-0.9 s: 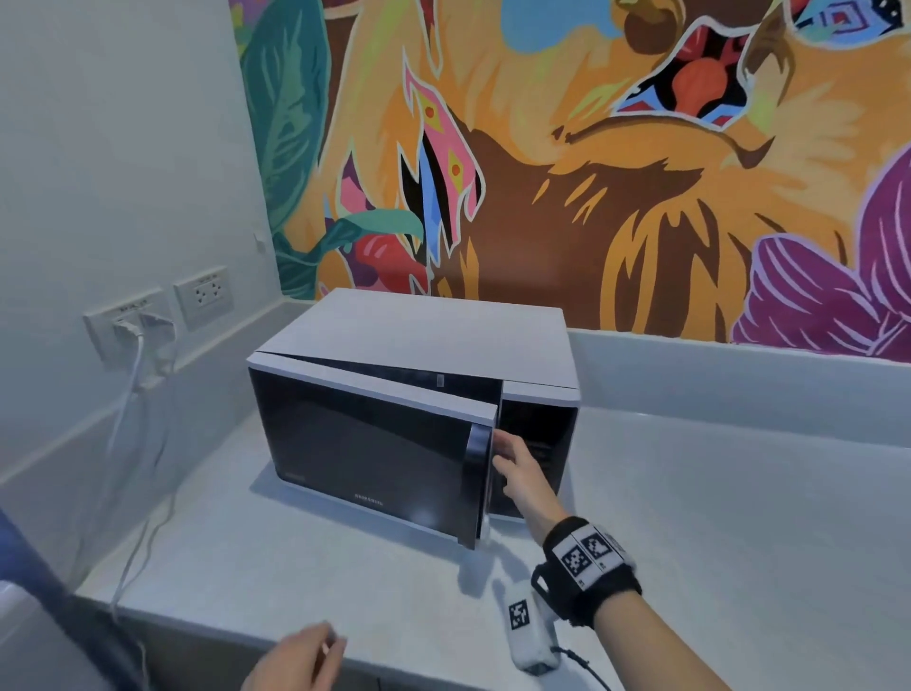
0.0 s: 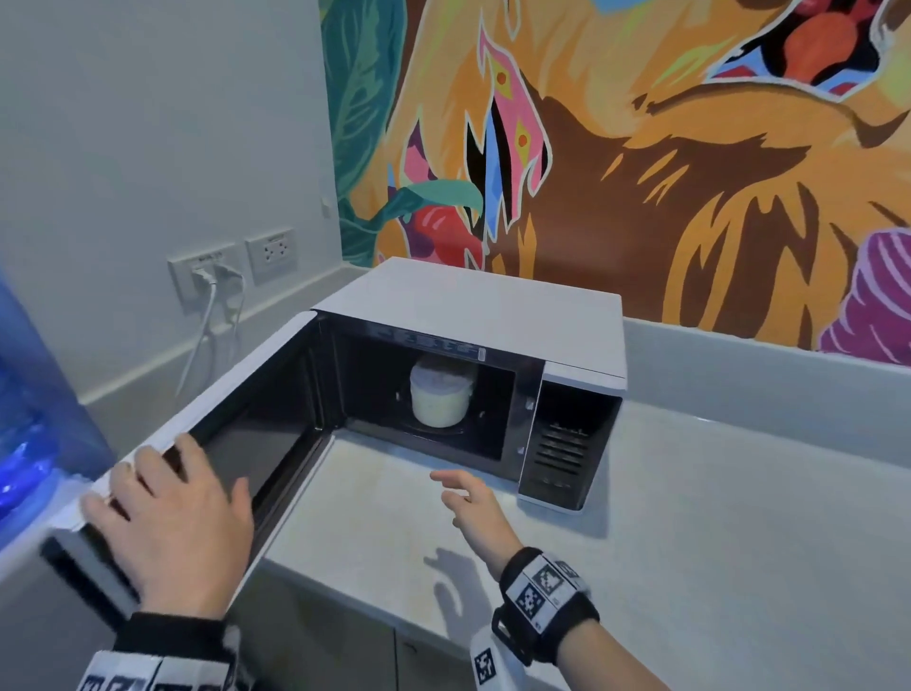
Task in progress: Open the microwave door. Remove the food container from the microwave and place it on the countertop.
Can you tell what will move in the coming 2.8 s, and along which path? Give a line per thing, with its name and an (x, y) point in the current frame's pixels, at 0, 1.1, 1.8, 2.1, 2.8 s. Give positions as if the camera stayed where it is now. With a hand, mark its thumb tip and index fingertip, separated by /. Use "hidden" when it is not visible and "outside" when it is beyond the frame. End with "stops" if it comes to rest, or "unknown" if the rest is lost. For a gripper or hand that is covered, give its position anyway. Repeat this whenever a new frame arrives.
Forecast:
black microwave door: (221, 453) (280, 434) stops
round plastic food container: (441, 392) (436, 387) (592, 561) (752, 626) (762, 628)
left hand: (230, 498)/(177, 463) (424, 375)/(423, 378) (563, 568)/(562, 547) (728, 633)/(718, 612) (646, 542)/(646, 507)
right hand: (445, 494)/(425, 480) (457, 382)/(456, 388) (612, 578)/(604, 568) (780, 640)/(767, 639) (802, 634)/(815, 646)

